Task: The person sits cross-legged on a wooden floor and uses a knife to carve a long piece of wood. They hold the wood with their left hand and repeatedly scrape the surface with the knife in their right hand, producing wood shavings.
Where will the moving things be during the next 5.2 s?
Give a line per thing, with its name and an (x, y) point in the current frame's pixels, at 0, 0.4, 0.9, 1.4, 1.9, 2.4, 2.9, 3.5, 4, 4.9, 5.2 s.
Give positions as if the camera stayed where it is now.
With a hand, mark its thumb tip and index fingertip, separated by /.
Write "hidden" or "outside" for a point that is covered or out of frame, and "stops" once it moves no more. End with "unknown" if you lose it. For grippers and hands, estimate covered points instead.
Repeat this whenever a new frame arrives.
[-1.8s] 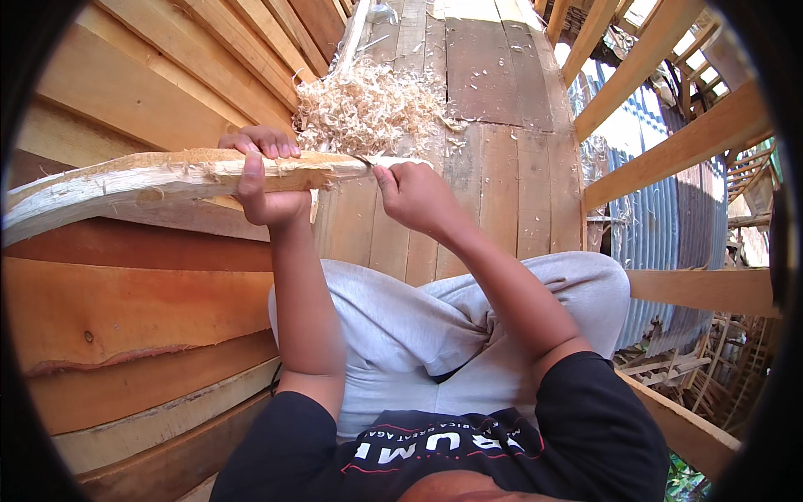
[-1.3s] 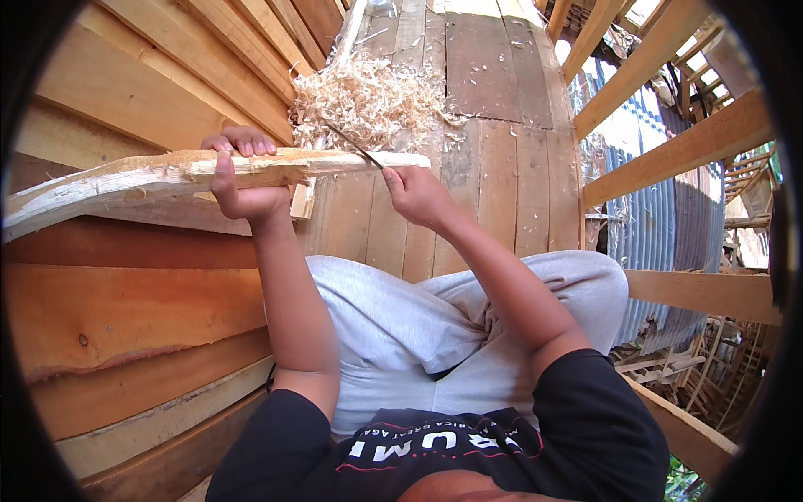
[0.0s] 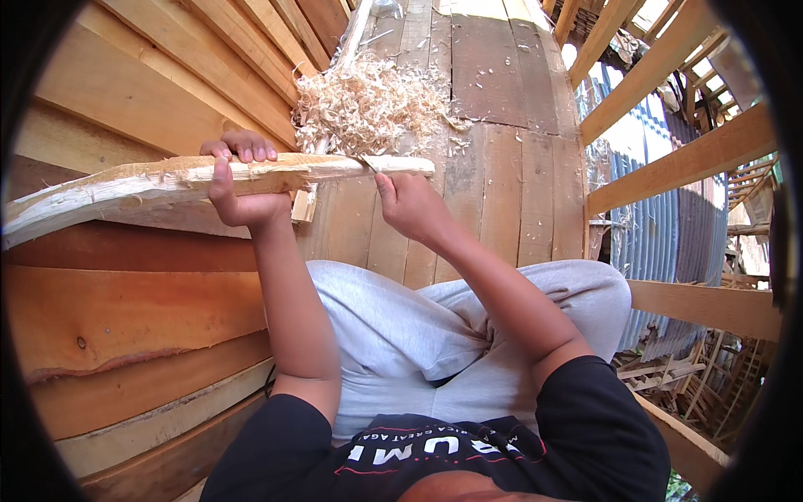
dark-handled carving knife: (374, 168) (374, 167) (366, 169) (361, 167) (380, 150) (379, 160) (373, 157) (389, 171) (389, 169) (437, 125) (429, 172)
left hand: (220, 167)/(229, 156) (219, 168)/(228, 157) (219, 171)/(226, 157) (228, 191)/(223, 155) (237, 184)/(229, 151) (253, 188)/(244, 153) (264, 190)/(249, 155) (263, 190)/(251, 154) (261, 190)/(251, 154) (239, 180)/(231, 153) (232, 162)/(229, 146)
right hand: (381, 178)/(394, 200) (384, 178)/(395, 196) (385, 178)/(393, 194) (374, 180)/(385, 199) (394, 159)/(396, 169) (388, 155)/(399, 192) (382, 159)/(412, 189) (389, 161)/(404, 197) (389, 158)/(402, 196) (440, 139)/(442, 145) (426, 178)/(428, 200)

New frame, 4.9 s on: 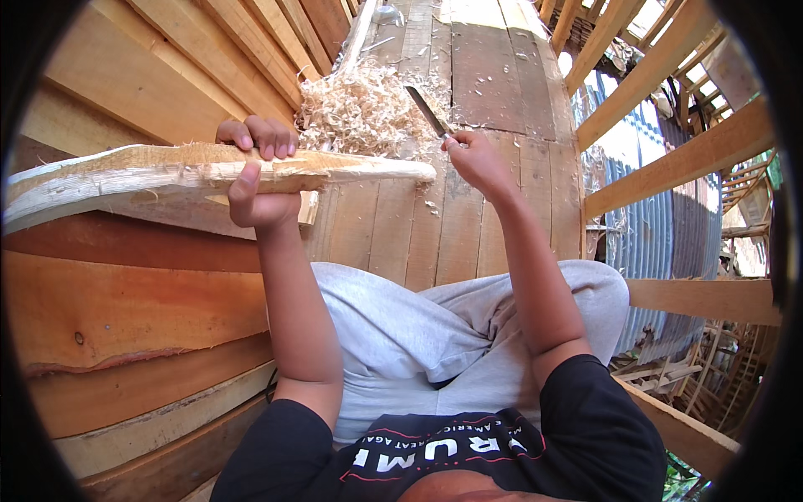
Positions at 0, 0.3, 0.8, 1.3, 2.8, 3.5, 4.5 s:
long curved piece of wood: (213, 167) (216, 163) (222, 164) (238, 163) (231, 176) (220, 170) (220, 164)
dark-handled carving knife: (440, 129) (431, 176) (398, 172) (403, 170) (401, 173) (373, 173) (358, 169)
left hand: (252, 172)/(244, 146) (245, 155)/(241, 140) (235, 152)/(240, 143) (251, 154)/(251, 143) (242, 186)/(242, 157) (232, 170)/(228, 145) (257, 159)/(236, 141)
right hand: (443, 143)/(445, 149) (428, 181)/(429, 203) (417, 175)/(416, 196) (417, 176)/(415, 194) (421, 175)/(422, 201) (395, 173)/(400, 196) (385, 174)/(396, 200)

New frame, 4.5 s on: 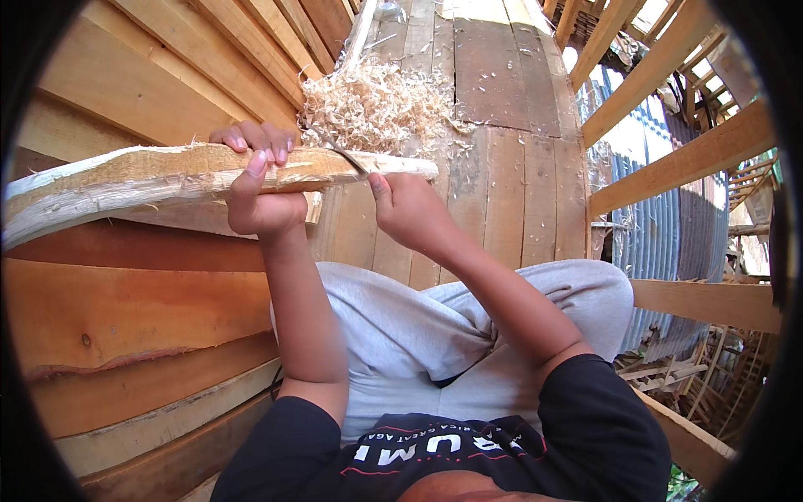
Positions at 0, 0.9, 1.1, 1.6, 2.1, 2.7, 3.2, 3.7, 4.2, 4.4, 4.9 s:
dark-handled carving knife: (360, 168) (388, 163) (393, 164) (370, 166) (399, 162) (383, 167) (408, 161) (399, 165) (400, 162) (400, 168) (413, 164)
left hand: (255, 163)/(234, 145) (254, 156)/(232, 137) (255, 163)/(234, 141) (239, 161)/(221, 144) (248, 158)/(230, 140) (250, 165)/(230, 142) (257, 166)/(236, 140) (252, 168)/(234, 143) (247, 168)/(230, 146) (239, 158)/(222, 141) (239, 157)/(220, 142)
right hand: (387, 173)/(398, 199) (400, 168)/(410, 193) (411, 165)/(418, 191) (385, 175)/(398, 204) (405, 170)/(412, 191) (401, 165)/(417, 200) (414, 170)/(425, 201) (410, 167)/(424, 199) (412, 173)/(420, 202) stops

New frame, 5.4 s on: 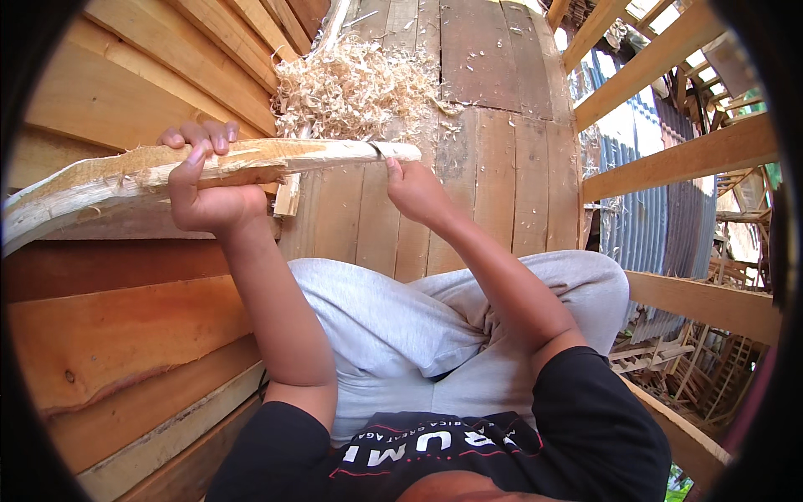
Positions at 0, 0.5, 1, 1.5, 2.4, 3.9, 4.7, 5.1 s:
long curved piece of wood: (186, 168) (206, 161) (201, 161) (201, 160) (202, 158) (188, 154) (192, 147) (184, 147)
dark-handled carving knife: (379, 152) (386, 147) (396, 146) (363, 154) (398, 146) (402, 150) (412, 144) (418, 155)
left hand: (196, 158)/(177, 144) (215, 146)/(216, 127) (213, 143)/(226, 137) unknown
right hand: (391, 158)/(399, 188) (392, 155)/(401, 181) (401, 156)/(405, 183) (385, 160)/(394, 184) (404, 156)/(413, 181) (405, 162)/(417, 167) (414, 157)/(424, 169) (426, 162)/(437, 182)

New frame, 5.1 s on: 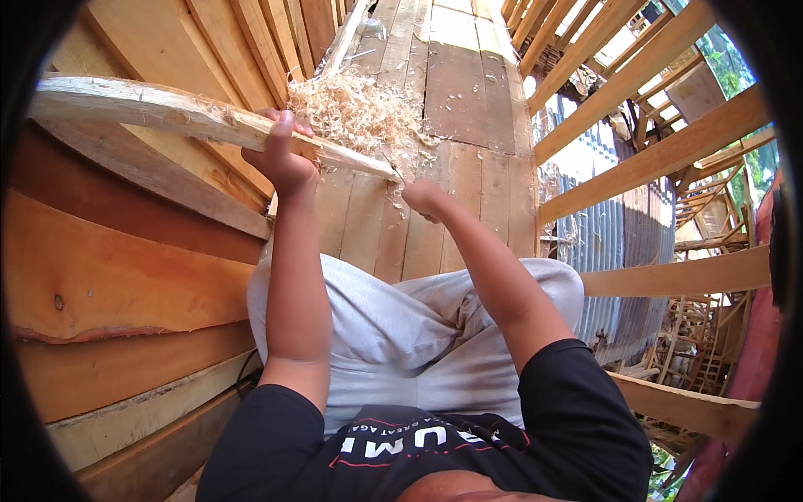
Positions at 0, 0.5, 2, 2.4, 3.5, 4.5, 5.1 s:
long curved piece of wood: (228, 124) (231, 121) (235, 122) (234, 123) (229, 128) (201, 153) (205, 155)
dark-handled carving knife: (401, 178) (392, 166) (397, 183) (398, 177) (405, 184) (447, 170) (428, 170)
left hand: (286, 118)/(278, 119) (288, 116)/(281, 116) (286, 115)/(277, 115) (284, 117)/(276, 115) (273, 117)/(266, 113) (213, 134)/(218, 131) (206, 142)/(213, 136)
right hand: (407, 185)/(415, 201) (398, 179)/(405, 188) (399, 197)/(409, 196) (403, 185)/(409, 191) (408, 189)/(415, 193) (462, 182)/(463, 178) (446, 182)/(445, 176)

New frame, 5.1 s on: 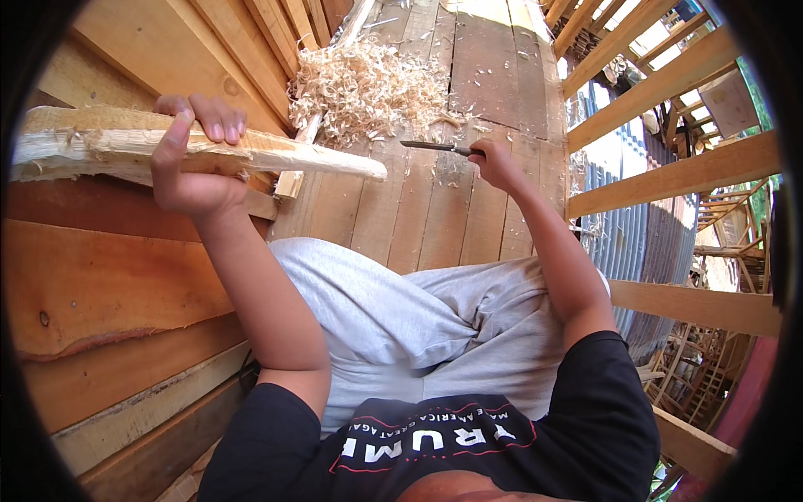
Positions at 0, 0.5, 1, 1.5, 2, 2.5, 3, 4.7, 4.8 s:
dark-handled carving knife: (452, 148) (465, 139) (471, 150) (491, 168) (511, 187) (500, 158) (483, 149) (465, 160) (470, 145)
right hand: (471, 163)/(470, 156) (477, 159)/(480, 152) (492, 163)/(488, 154) (510, 172)/(507, 162) (530, 181)/(524, 172) (518, 167)/(516, 157) (500, 159)/(499, 150) (481, 167)/(479, 158) (483, 159)/(483, 150)

